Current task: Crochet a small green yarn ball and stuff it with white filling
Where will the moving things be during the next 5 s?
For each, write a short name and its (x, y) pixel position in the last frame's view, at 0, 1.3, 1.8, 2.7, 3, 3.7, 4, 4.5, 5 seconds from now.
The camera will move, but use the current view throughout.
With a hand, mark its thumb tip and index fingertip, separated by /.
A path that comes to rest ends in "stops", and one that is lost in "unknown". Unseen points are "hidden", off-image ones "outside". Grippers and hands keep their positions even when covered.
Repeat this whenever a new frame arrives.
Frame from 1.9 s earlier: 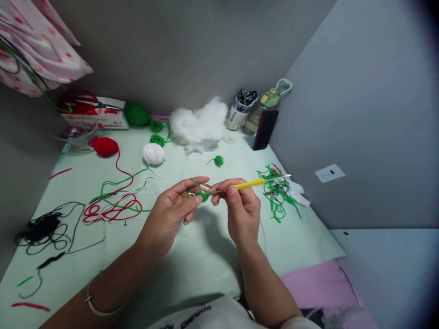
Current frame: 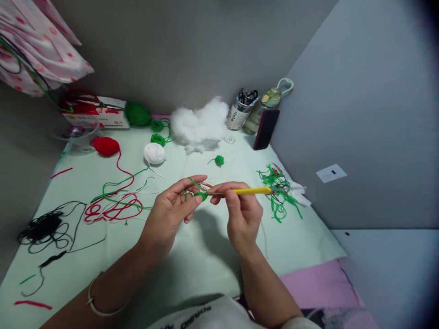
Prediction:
yellow-handled crochet hook: (250, 191) (223, 225) (247, 186) (242, 196) (255, 193) (240, 212) (256, 193) (242, 192) (217, 227)
right hand: (227, 190)/(216, 191) (209, 201)/(200, 195) (228, 185)/(219, 187) (216, 192)/(206, 191) (228, 190)/(219, 189) (213, 202)/(202, 198) (231, 189)/(219, 192) (220, 190)/(209, 191) (208, 202)/(195, 197)

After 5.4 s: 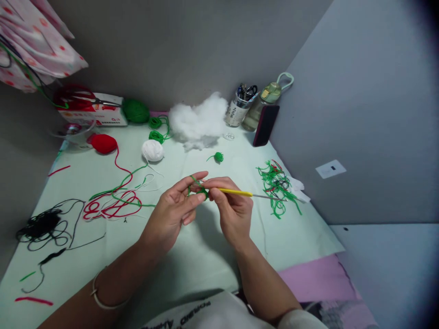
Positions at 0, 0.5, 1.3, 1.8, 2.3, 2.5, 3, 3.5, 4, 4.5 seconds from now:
yellow-handled crochet hook: (237, 193) (246, 194) (221, 218) (245, 180) (227, 217) (248, 186) (251, 185) (246, 187) (253, 190) (239, 203)
left hand: (209, 192)/(208, 174) (203, 191)/(203, 175) (206, 192)/(208, 177) (206, 191)/(207, 177) (207, 191)/(208, 178) (206, 191)/(206, 175) (201, 187)/(203, 175) stops
right hand: (214, 187)/(205, 190) (221, 191)/(211, 189) (210, 196)/(199, 191) (227, 180)/(216, 184) (211, 197)/(202, 192) (227, 184)/(214, 187) (227, 184)/(216, 184) (225, 185)/(214, 187) (229, 187)/(218, 188) (216, 193)/(207, 188)

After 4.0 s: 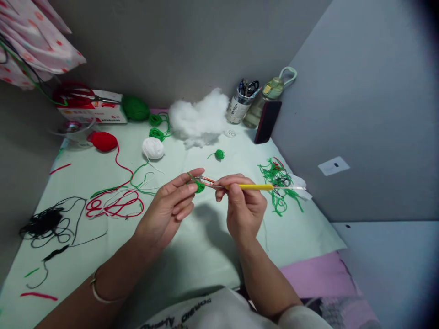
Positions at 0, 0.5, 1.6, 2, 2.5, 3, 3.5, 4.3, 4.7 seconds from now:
yellow-handled crochet hook: (254, 187) (240, 201) (250, 185) (249, 192) (242, 199) (245, 198) (246, 201) (251, 183) (250, 199)
left hand: (203, 186)/(205, 172) (203, 187)/(206, 177) (207, 188)/(206, 176) (208, 189)/(206, 178) (210, 191)/(198, 163) (206, 186)/(205, 173) (204, 187)/(210, 179) (205, 189)/(204, 173) (206, 187)/(208, 174)
right hand: (230, 184)/(218, 185) (217, 190)/(208, 185) (228, 183)/(218, 184) (224, 187)/(214, 188) (215, 194)/(205, 190) (218, 189)/(209, 186) (221, 190)/(213, 186) (229, 183)/(218, 185) (221, 191)/(211, 186)

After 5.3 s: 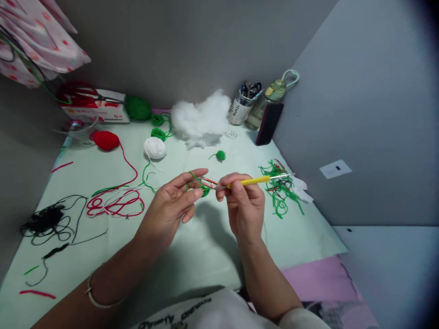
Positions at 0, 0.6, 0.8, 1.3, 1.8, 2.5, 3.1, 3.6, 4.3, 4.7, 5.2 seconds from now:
yellow-handled crochet hook: (251, 182) (249, 184) (247, 185) (247, 182) (250, 182) (247, 197) (237, 209) (219, 226) (241, 195) (240, 190) (245, 185)
left hand: (208, 188)/(208, 172) (205, 186)/(205, 172) (208, 186)/(210, 174) (209, 189)/(211, 177) (205, 189)/(206, 176) (204, 192)/(201, 169) (205, 189)/(202, 170) (206, 186)/(204, 169) (208, 189)/(208, 169) (212, 192)/(210, 171) (205, 187)/(200, 164)
right hand: (233, 181)/(223, 184) (226, 182)/(216, 183) (223, 182)/(214, 181) (225, 180)/(216, 181) (230, 182)/(219, 186) (222, 191)/(211, 189) (213, 194)/(205, 192) (206, 199)/(196, 191) (217, 189)/(209, 188) (219, 186)/(209, 185) (220, 184)/(209, 184)

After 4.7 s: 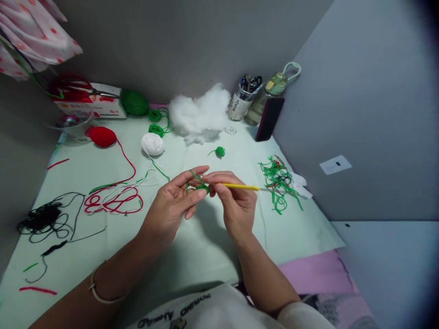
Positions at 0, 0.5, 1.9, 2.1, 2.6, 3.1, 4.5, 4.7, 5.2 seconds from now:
yellow-handled crochet hook: (240, 186) (246, 181) (247, 179) (246, 173) (253, 183) (258, 188) (249, 176) (247, 180) (257, 180)
left hand: (212, 188)/(210, 167) (205, 183)/(199, 160) (211, 188)/(211, 171) (207, 186)/(209, 171) (205, 187)/(205, 170) (205, 184)/(206, 166) (205, 183)/(206, 170) (209, 187)/(210, 173) (206, 183)/(207, 179)
right hand: (219, 182)/(209, 182) (220, 181)/(209, 180) (224, 177)/(215, 178) (230, 173)/(222, 178) (227, 182)/(217, 184) (231, 184)/(220, 182) (230, 176)/(219, 179) (225, 177)/(216, 178) (237, 177)/(226, 179)

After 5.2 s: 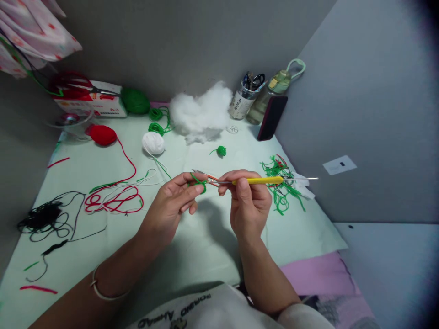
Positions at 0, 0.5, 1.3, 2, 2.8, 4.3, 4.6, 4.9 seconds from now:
yellow-handled crochet hook: (261, 181) (257, 183) (252, 177) (262, 191) (255, 177) (253, 174) (219, 217) (245, 183)
left hand: (207, 184)/(208, 180) (210, 186)/(208, 183) (209, 185)/(209, 168) (205, 183)/(206, 168) (206, 187)/(206, 170) (206, 186)/(206, 170) (208, 186)/(207, 167) (206, 185)/(208, 167)
right hand: (239, 178)/(228, 180) (232, 179)/(222, 182) (232, 175)/(222, 177) (230, 186)/(218, 183) (235, 177)/(223, 180) (234, 174)/(223, 178) (209, 194)/(197, 192) (225, 180)/(214, 180)

